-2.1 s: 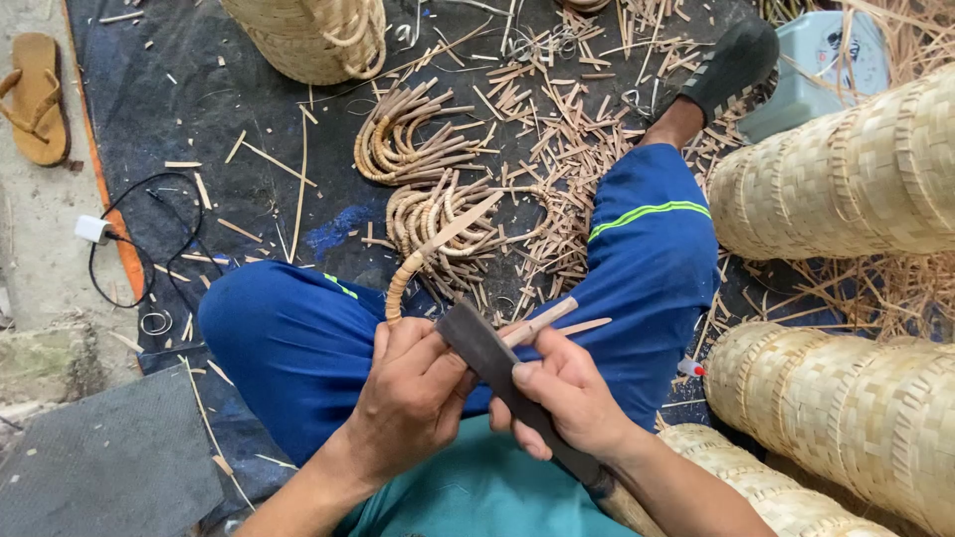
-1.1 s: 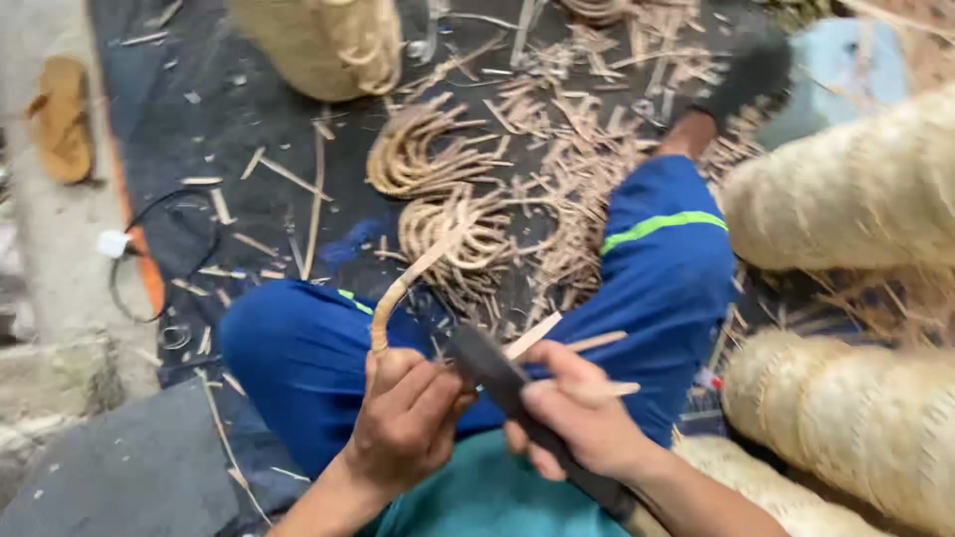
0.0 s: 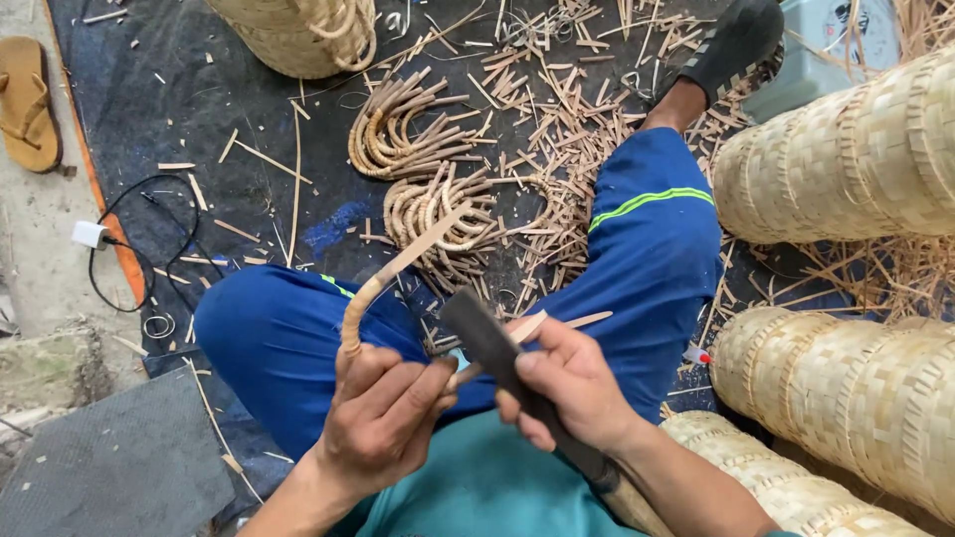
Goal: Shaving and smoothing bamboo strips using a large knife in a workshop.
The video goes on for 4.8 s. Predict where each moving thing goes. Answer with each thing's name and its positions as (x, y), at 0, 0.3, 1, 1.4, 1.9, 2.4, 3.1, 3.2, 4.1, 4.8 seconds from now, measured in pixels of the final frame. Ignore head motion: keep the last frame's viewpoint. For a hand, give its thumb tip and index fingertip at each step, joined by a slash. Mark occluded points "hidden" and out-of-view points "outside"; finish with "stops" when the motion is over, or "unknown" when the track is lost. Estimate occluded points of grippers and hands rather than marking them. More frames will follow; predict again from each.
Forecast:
large knife with wooden handle: (549, 415) (577, 389) (551, 421) (634, 354) (628, 311) (622, 282) (610, 313) (594, 333) (558, 414) (549, 423)
U-shaped bamboo handle with tan wrapping: (352, 336) (323, 340) (347, 356) (153, 385) hidden hidden hidden hidden hidden hidden
U-shaped bamboo handle with pale wrapping: hidden hidden hidden hidden hidden (450, 208) (454, 256) (464, 309) (459, 455) (464, 445)
left hand: (451, 390)/(450, 360) (432, 395)/(428, 365) (450, 406)/(452, 378) (261, 378)/(270, 375) (206, 365)/(199, 366) (457, 182)/(426, 172) (445, 236)/(447, 197) (460, 277)/(470, 230) (457, 374)/(487, 356) (479, 355)/(500, 365)
right hand: (520, 363)/(497, 350) (560, 329)/(533, 314) (526, 362)/(500, 356) (628, 282)/(603, 270) (623, 231)/(606, 225) (621, 216)/(602, 210) (601, 246)/(577, 229) (576, 265)/(551, 236) (540, 361)/(521, 331) (520, 373)/(499, 326)

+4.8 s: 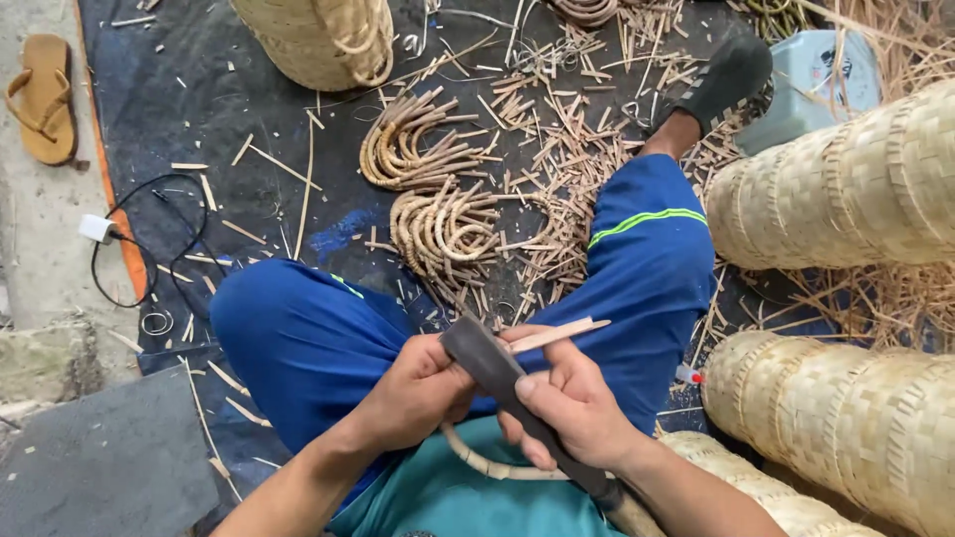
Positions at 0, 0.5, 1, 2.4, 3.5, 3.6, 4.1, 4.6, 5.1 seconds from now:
large knife with wooden handle: (549, 433) (571, 425) (556, 431) (563, 428) (544, 440) (560, 423) (602, 417) (680, 397) (557, 435)
U-shaped bamboo handle with pale wrapping: (466, 453) (453, 499) (472, 454) (437, 508) (454, 498) (449, 494) (433, 481) (369, 510) (435, 501)
left hand: (483, 365)/(502, 375) (442, 401)/(472, 388) (489, 369)/(489, 395) (433, 402)/(455, 389) (452, 401)/(478, 391) (450, 414)/(476, 397) (425, 404)/(450, 386) (378, 451)/(397, 427) (426, 417)/(455, 401)
right hand: (523, 383)/(502, 338) (556, 378)/(541, 359) (532, 392)/(509, 355) (553, 387)/(534, 347) (533, 394)/(511, 367) (537, 383)/(515, 368) (587, 358)/(573, 331) (681, 320)/(654, 326) (541, 380)/(526, 352)

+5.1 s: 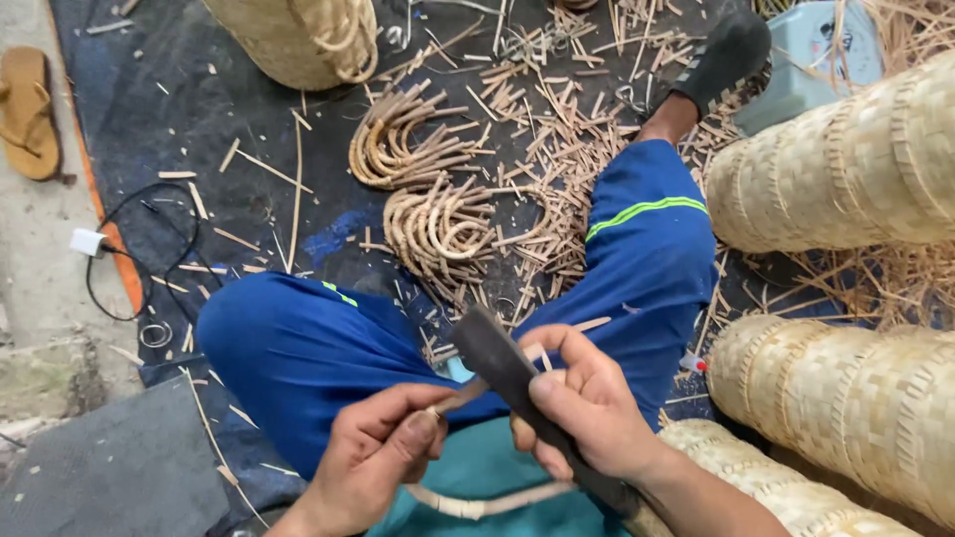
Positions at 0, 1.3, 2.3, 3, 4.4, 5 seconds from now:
large knife with wooden handle: (555, 430) (540, 427) (542, 427) (720, 427) (558, 412) (568, 410)
U-shaped bamboo handle with pale wrapping: (436, 501) (444, 497) (431, 508) (405, 466) (413, 315) (339, 391)
left hand: (423, 417)/(452, 399) (434, 424)/(462, 398) (416, 437)/(443, 411) (383, 414)/(408, 396) (501, 364)/(513, 339) (458, 424)/(442, 403)
right hand: (537, 375)/(521, 347) (531, 384)/(520, 368) (529, 374)/(494, 367) (752, 372)/(724, 326) (537, 365)/(502, 332) (544, 359)/(513, 336)

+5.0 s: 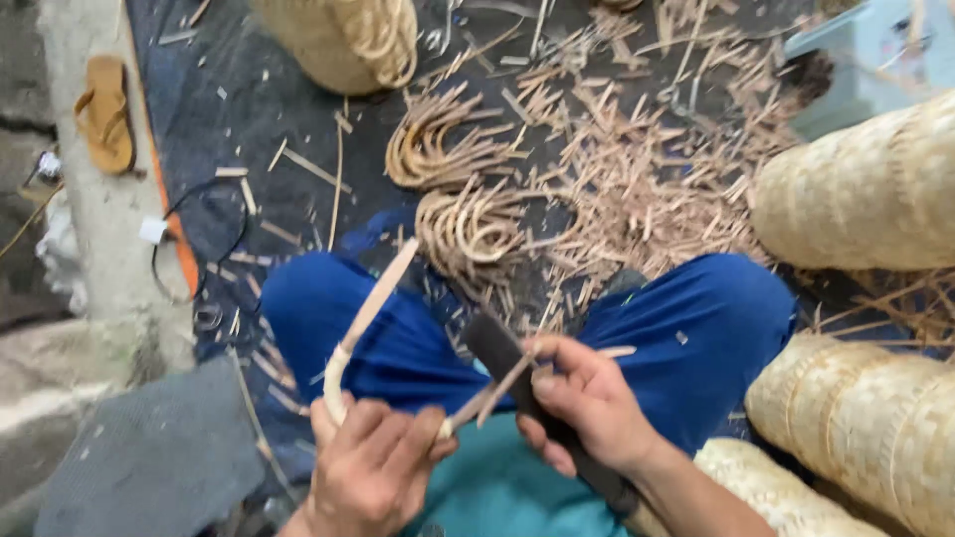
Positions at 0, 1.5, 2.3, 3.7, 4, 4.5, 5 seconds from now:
large knife with wooden handle: (564, 430) (546, 461) (642, 402) (672, 424) (659, 364) (657, 312) (666, 300)
U-shaped bamboo handle with pale wrapping: (336, 395) (345, 396) (279, 405) (268, 429) (149, 416) hidden hidden
U-shaped bamboo handle with pale wrapping: (473, 234) (473, 234) (473, 234) (473, 234) (473, 234) (473, 234) (482, 210)
left hand: (451, 435)/(433, 414) (436, 413)/(428, 408) (408, 457)/(393, 434) (407, 484)/(392, 460) (222, 374)/(223, 378) (237, 326)/(217, 320) (460, 202)/(454, 194)
right hand: (542, 376)/(514, 350) (527, 399)/(510, 370) (633, 339)/(608, 331) (649, 340)/(619, 347) (659, 280)/(635, 275) (652, 244)/(637, 230) (660, 239)/(644, 228)

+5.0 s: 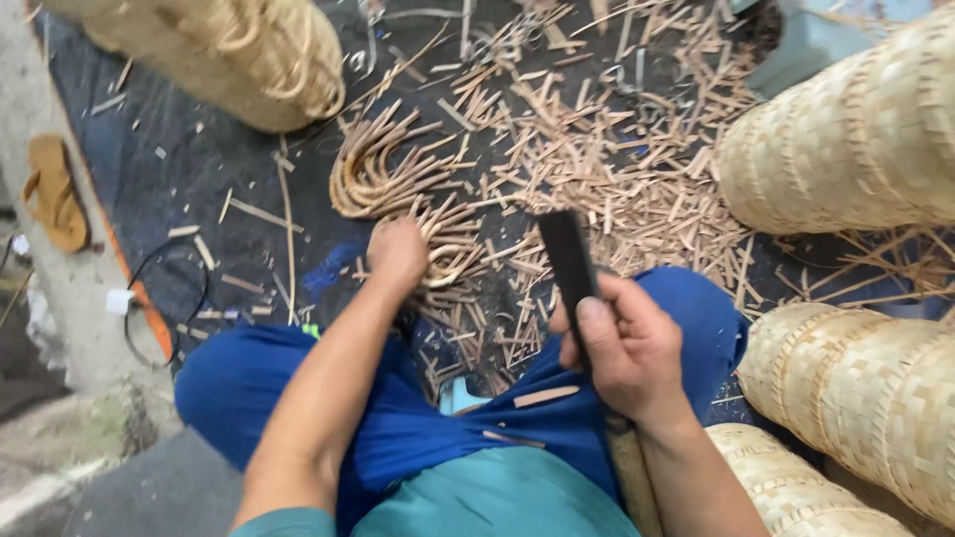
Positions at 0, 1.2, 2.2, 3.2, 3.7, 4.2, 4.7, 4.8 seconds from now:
large knife with wooden handle: (600, 373) (503, 502) (504, 503) outside (526, 507) (484, 528) outside outside
U-shaped bamboo handle with pale wrapping: (428, 254) outside outside outside outside outside outside outside
left hand: (414, 238)/(408, 229) (401, 446)/(427, 428) (383, 498)/(409, 469) (387, 484)/(409, 473) (361, 474)/(383, 451) (378, 511)/(403, 487) (387, 495)/(410, 481) (388, 500)/(410, 491)
right hand: (589, 305)/(574, 288) (478, 441)/(459, 400) (484, 444)/(470, 421) (447, 491)/(432, 449) (501, 452)/(493, 406) (455, 488)/(444, 452) (440, 503)/(434, 465) (444, 498)/(432, 473)

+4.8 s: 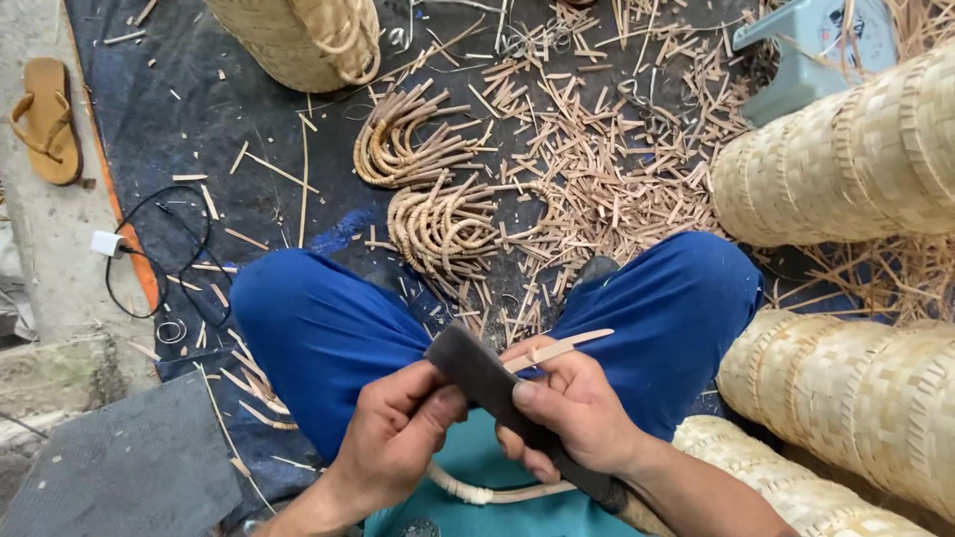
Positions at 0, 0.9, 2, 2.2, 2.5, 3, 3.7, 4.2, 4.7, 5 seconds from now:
large knife with wooden handle: (537, 430) (570, 415) (616, 389) (554, 419) (557, 415) (557, 415) (619, 403) (600, 393) (544, 425) (560, 421)
U-shaped bamboo handle with pale wrapping: (451, 483) (451, 496) (417, 490) (442, 479) (441, 482) (438, 485) (420, 410) (418, 336) (398, 326) (357, 372)
left hand: (458, 396)/(473, 393) (457, 413)/(476, 393) (411, 413)/(430, 389) (437, 404)/(455, 379) (442, 414)/(460, 387) (436, 413)/(452, 388) (386, 333)/(404, 314) (492, 386)/(489, 349) (481, 386)/(480, 381) (460, 426)/(456, 400)
right hand: (522, 385)/(501, 371) (553, 360)/(530, 371) (615, 320)/(579, 311) (543, 371)/(524, 351) (545, 366)/(519, 356) (543, 363)/(513, 361) (620, 357)/(578, 339) (596, 327)/(559, 327) (528, 379)/(503, 366) (549, 370)/(524, 368)

